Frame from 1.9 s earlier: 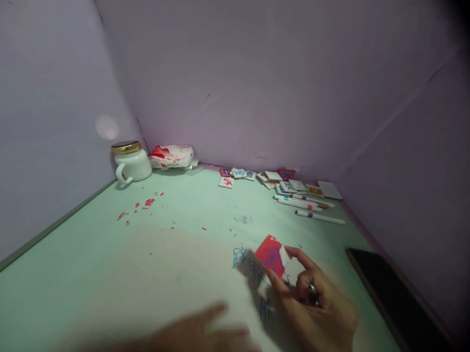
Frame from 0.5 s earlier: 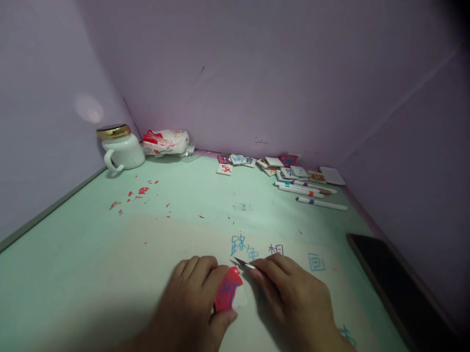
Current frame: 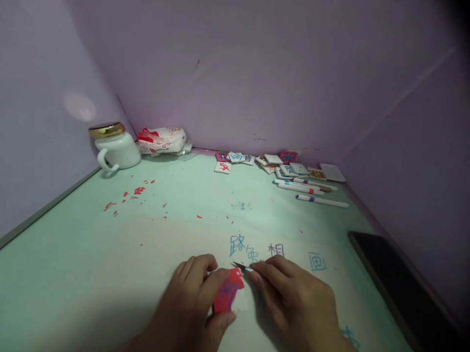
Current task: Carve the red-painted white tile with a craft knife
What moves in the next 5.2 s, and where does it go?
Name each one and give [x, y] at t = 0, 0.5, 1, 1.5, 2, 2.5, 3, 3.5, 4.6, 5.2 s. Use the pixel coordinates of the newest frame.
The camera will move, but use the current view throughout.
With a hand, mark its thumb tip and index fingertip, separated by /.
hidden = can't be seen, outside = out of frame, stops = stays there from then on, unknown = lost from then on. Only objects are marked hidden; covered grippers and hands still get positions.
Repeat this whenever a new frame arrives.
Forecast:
silver craft knife: [251, 271] [251, 273] [252, 275] [252, 276] [252, 276] [254, 277] [254, 279] [255, 281] [252, 270] [252, 271]
left hand: [212, 307]/[230, 279] [212, 310]/[231, 286] [214, 306]/[234, 282] [218, 304]/[234, 282] [217, 304]/[231, 283] [220, 303]/[233, 286] [221, 301]/[232, 286] [220, 301]/[233, 286] [222, 301]/[235, 290] [224, 301]/[237, 293]
right hand: [257, 271]/[249, 270] [253, 274]/[254, 281] [256, 270]/[263, 291] [257, 273]/[267, 292] [256, 275]/[267, 291] [253, 276]/[260, 290] [254, 278]/[264, 293] [259, 277]/[266, 289] [253, 270]/[256, 279] [253, 268]/[257, 277]

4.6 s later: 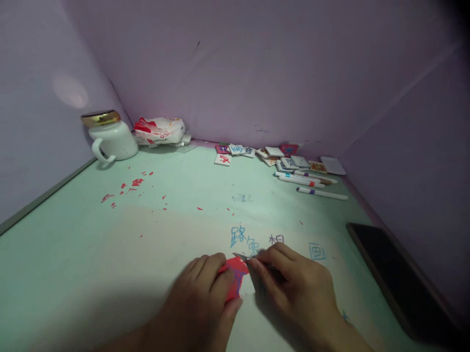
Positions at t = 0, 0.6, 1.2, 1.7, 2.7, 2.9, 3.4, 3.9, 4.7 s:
silver craft knife: [253, 260] [253, 261] [254, 262] [249, 263] [260, 248] [265, 243] [252, 266] [246, 266] [267, 251]
left hand: [224, 289]/[237, 279] [226, 289]/[239, 281] [225, 289]/[236, 288] [226, 290]/[238, 288] [228, 294]/[236, 283] [229, 293]/[233, 277] [235, 302]/[228, 287] [232, 296]/[232, 282] [220, 274]/[226, 276]
right hand: [255, 259]/[256, 268] [254, 258]/[257, 266] [255, 259]/[259, 271] [254, 258]/[259, 276] [267, 250]/[263, 256] [272, 249]/[261, 241] [275, 278]/[255, 263] [263, 274]/[248, 269] [267, 252]/[263, 247]

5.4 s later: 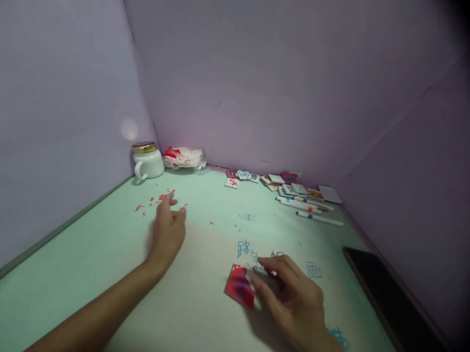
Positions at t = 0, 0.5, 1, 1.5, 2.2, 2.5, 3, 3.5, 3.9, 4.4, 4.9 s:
red-painted white tile: [242, 286] [236, 296] hidden hidden [225, 264] [215, 258] [221, 258] [225, 266] [226, 268] stops
silver craft knife: [263, 272] [242, 312] hidden hidden [231, 281] [226, 272] [249, 245] [245, 255] [246, 259] [247, 258] [250, 259]
red paint scraps: [154, 201] [154, 201] [154, 201] [115, 202] [120, 200] stops
left hand: [184, 211]/[184, 202] [207, 247]/[215, 240] [267, 241]/[268, 221] [163, 209]/[164, 192] [166, 216]/[164, 206] [184, 239]/[190, 228] [221, 266]/[221, 248] [218, 276]/[229, 252] [219, 278]/[229, 254] [218, 282]/[231, 259] [218, 282]/[231, 260]
right hand: [253, 278]/[255, 265] [242, 311]/[234, 282] unknown

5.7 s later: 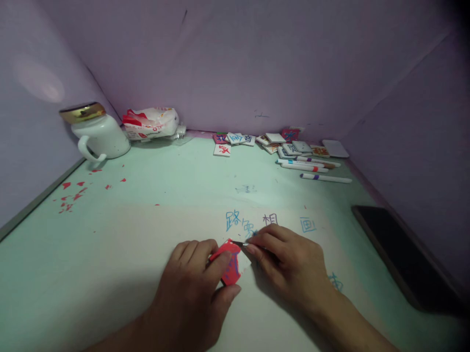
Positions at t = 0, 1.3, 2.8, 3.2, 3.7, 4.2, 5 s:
silver craft knife: [250, 245] [250, 248] [252, 256] [252, 257] [253, 257] [289, 234] [320, 265]
left hand: [223, 279]/[233, 260] [224, 277]/[234, 266] [225, 276]/[233, 269] [224, 277]/[232, 271] [225, 278]/[232, 270] [224, 280]/[233, 270] [225, 282]/[236, 274]
right hand: [252, 245]/[248, 247] [251, 246]/[251, 251] [253, 254]/[256, 263] [256, 256]/[259, 268] [257, 259]/[258, 271] [289, 235]/[285, 238] [280, 251]/[280, 259]

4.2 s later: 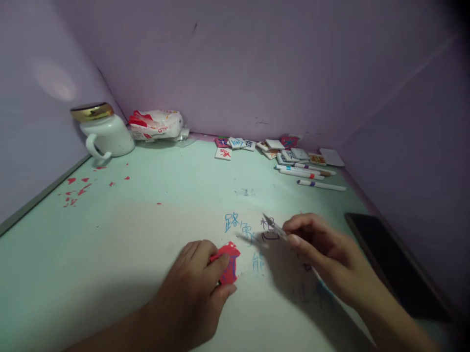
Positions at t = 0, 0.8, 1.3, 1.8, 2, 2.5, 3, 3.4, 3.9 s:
silver craft knife: [285, 236] [312, 266] [305, 256] [297, 257] [294, 260] [291, 263] [294, 267] [298, 272] [303, 271]
left hand: [222, 278]/[230, 269] [222, 280]/[233, 272] [224, 280]/[236, 264] [225, 280]/[235, 264] [225, 281]/[236, 263] [225, 281]/[234, 263] [225, 276]/[234, 261] [226, 274]/[235, 259] [225, 276]/[239, 260]
right hand: [284, 237]/[281, 240] [275, 252]/[275, 260] [271, 248]/[269, 252] [266, 254]/[259, 261] [262, 254]/[256, 263] [258, 255]/[255, 267] [259, 256]/[259, 272] [264, 261]/[264, 277] [271, 260]/[273, 280]

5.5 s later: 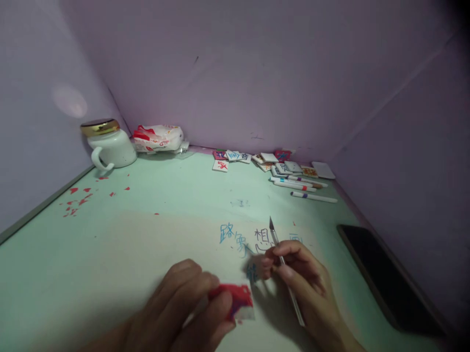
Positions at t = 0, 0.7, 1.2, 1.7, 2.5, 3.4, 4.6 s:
red-painted white tile: [235, 301] [233, 275] [227, 274] [222, 274] [222, 274] [227, 285] [228, 286]
silver craft knife: [286, 271] [260, 263] [261, 238] [259, 251] [256, 254] [256, 271] [254, 270]
left hand: [213, 305]/[226, 295] [223, 299]/[235, 280] [225, 286]/[231, 272] outside [159, 197]/[153, 199] [215, 297]/[227, 277] [216, 297]/[229, 280]
right hand: [277, 261]/[275, 256] [252, 273]/[251, 279] [263, 252]/[262, 258] [259, 257]/[253, 247] [256, 258]/[251, 252] [253, 266]/[255, 271] [252, 269]/[257, 274]

